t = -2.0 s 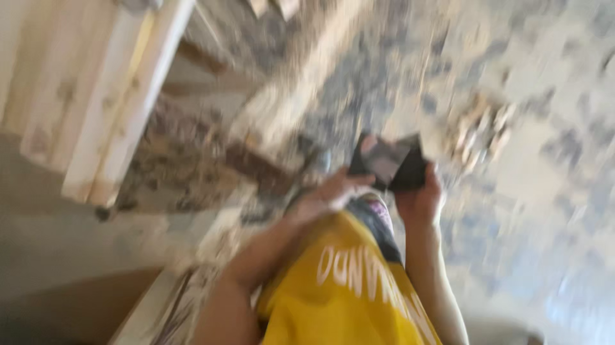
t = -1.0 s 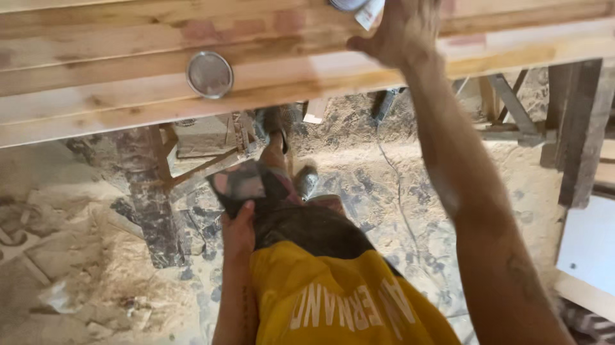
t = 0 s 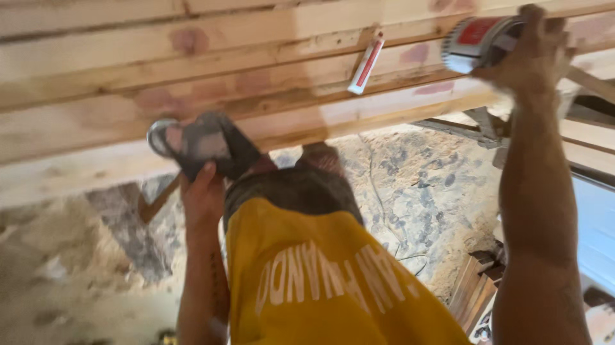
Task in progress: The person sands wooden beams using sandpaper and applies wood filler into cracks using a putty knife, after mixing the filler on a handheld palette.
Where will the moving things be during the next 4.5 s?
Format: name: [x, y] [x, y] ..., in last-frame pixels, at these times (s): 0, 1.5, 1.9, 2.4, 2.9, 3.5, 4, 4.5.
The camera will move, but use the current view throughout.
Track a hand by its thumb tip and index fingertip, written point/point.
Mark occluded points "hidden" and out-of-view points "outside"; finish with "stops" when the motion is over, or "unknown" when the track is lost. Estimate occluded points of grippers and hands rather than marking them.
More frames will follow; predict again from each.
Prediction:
metal palette plate with filler: [197, 146] [100, 142] [162, 184] [178, 185] [179, 156] [185, 156] [154, 141] [206, 107]
dark flat putty scraper: [240, 149] [157, 146] [207, 183] [214, 183] [222, 165] [227, 161] [202, 153] [252, 120]
red and white filler can with stir stick: [482, 44] [468, 69] stops
long wooden beam with filler patches: [322, 79] [322, 79] [322, 79] [322, 79] [321, 84] [326, 78] [323, 90] [326, 99]
left hand: [210, 167]/[201, 144] [124, 168]/[114, 145] [171, 200]/[158, 173] [190, 200]/[175, 178] [203, 180]/[188, 147] [203, 172]/[177, 142] [184, 163]/[176, 138] [227, 132]/[199, 99]
right hand: [476, 76]/[530, 10] [312, 109]/[322, 96] [301, 125]/[305, 110] [303, 88]/[316, 59] [303, 79]/[314, 59] [305, 80]/[313, 56] [302, 87]/[313, 65] [304, 95]/[313, 74]

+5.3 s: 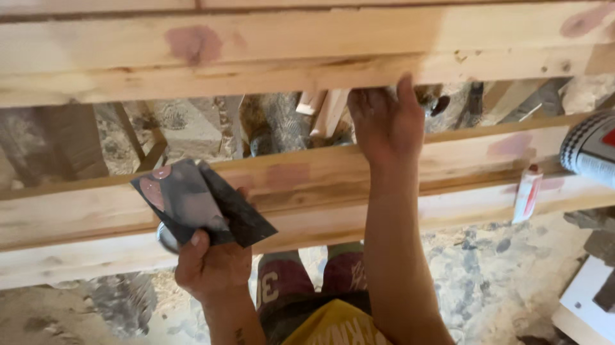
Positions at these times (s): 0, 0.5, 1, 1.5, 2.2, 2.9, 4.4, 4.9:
metal palette plate with filler: [183, 203] [192, 183] [218, 163] [258, 225] [285, 193] [45, 57] [49, 46] [40, 42]
dark flat putty scraper: [242, 213] [257, 189] [381, 135] [336, 156] [357, 207] [381, 173] [355, 81] [381, 91]
long wooden beam with filler patches: [375, 50] [341, 69] stops
left hand: [201, 239]/[183, 180] [198, 215]/[169, 153] [215, 209]/[214, 151] [234, 243]/[279, 195] [266, 192]/[277, 170] [58, 72]/[10, 8] [66, 80]/[52, 42] [69, 73]/[57, 39]
right hand: [411, 73]/[381, 66] [392, 96]/[384, 94] [416, 133]/[395, 122] [335, 171]/[338, 127] [361, 211]/[372, 189] [414, 179]/[416, 151] [331, 106]/[334, 89] [358, 114]/[361, 96]

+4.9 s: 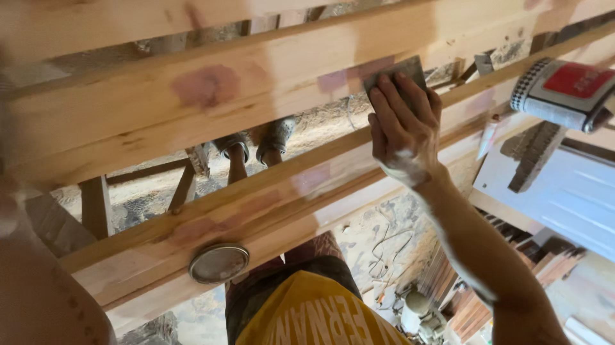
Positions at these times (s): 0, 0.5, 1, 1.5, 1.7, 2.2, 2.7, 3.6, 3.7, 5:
dark flat putty scraper: [394, 79] [420, 69] [409, 79] [388, 100] [371, 104] [341, 112] [295, 137] [397, 145] [400, 147] [276, 6]
left hand: [33, 137]/outside [35, 131]/[11, 97] [35, 144]/[14, 113] [22, 136]/[2, 115] [17, 139]/outside outside outside [8, 126]/outside outside outside
right hand: [373, 103]/[373, 84] [426, 81]/[416, 69] [419, 64]/[413, 61] [388, 88]/[377, 80] [371, 95]/[360, 79] [336, 107]/[332, 85] [305, 150]/[298, 125] [408, 161]/[395, 127] [418, 163]/[402, 134] [264, 53]/[258, 13]

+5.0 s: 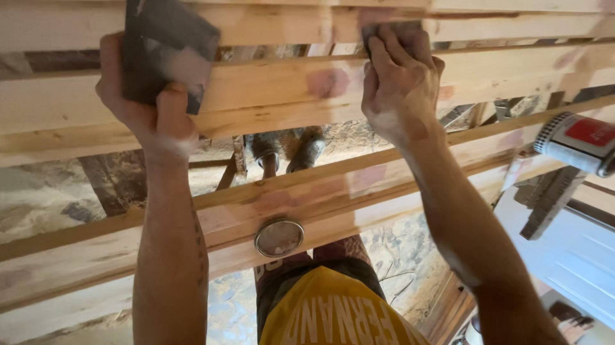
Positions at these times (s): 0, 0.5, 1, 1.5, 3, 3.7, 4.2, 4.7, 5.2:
metal palette plate with filler: [170, 56] [168, 49] [165, 46] [171, 51] [349, 173] [533, 292] [538, 295] [516, 305] [502, 289]
dark flat putty scraper: [390, 35] [416, 32] [433, 29] [430, 21] [437, 219] outside outside outside [590, 324]
left hand: [162, 80]/[157, 57] [163, 83]/[160, 60] [165, 86]/[157, 52] [168, 82]/[165, 58] [338, 190]/[328, 157] [505, 318]/[526, 271] [518, 311]/[535, 276] [496, 318]/[510, 288] [482, 314]/[474, 271]
right hand: [372, 66]/[374, 38] [397, 63]/[402, 34] [436, 42]/[429, 29] [437, 17]/[434, 16] [451, 234]/[451, 192] outside outside outside [589, 335]/[585, 313]

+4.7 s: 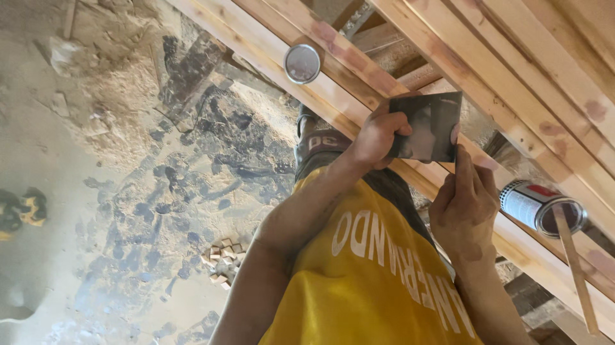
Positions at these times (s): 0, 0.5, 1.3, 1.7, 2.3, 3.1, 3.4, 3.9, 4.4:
metal palette plate with filler: [425, 127] [421, 128] [418, 139] [426, 140] [432, 127] [431, 115] [430, 110] [442, 102] [462, 129]
dark flat putty scraper: [457, 155] [463, 174] [461, 208] [463, 215] [429, 208] [429, 191] [436, 186] [461, 206] [501, 242]
left hand: [406, 126]/[430, 107] [398, 128]/[414, 100] [407, 134]/[433, 120] [417, 132]/[442, 114] [423, 114]/[447, 110] [422, 97]/[449, 87] [418, 93]/[445, 81] [429, 87]/[458, 81] [444, 119]/[485, 105]
right hand: [455, 176]/[462, 145] [457, 186]/[465, 159] [455, 222]/[473, 200] [457, 232]/[465, 210] [432, 222]/[432, 209] [431, 202]/[437, 188] [437, 196]/[444, 184] [463, 224]/[478, 209] [513, 271]/[515, 246]

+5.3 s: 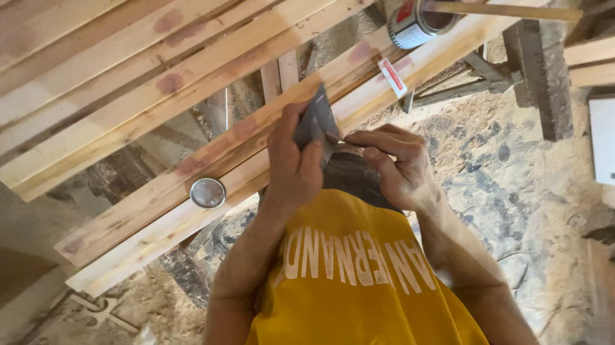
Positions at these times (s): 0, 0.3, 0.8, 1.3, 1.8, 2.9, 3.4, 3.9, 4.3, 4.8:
metal palette plate with filler: [317, 125] [307, 89] [261, 4] outside outside outside [200, 28] [200, 21] outside outside
dark flat putty scraper: [348, 145] [344, 124] outside outside outside outside outside outside outside outside
left hand: [312, 141]/[313, 106] [304, 105]/[302, 85] [253, 18]/outside outside outside outside [196, 37]/[184, 39] [198, 29]/[186, 29] outside outside
right hand: [369, 151]/[352, 136] [366, 129]/[349, 125] outside outside outside outside outside outside outside outside

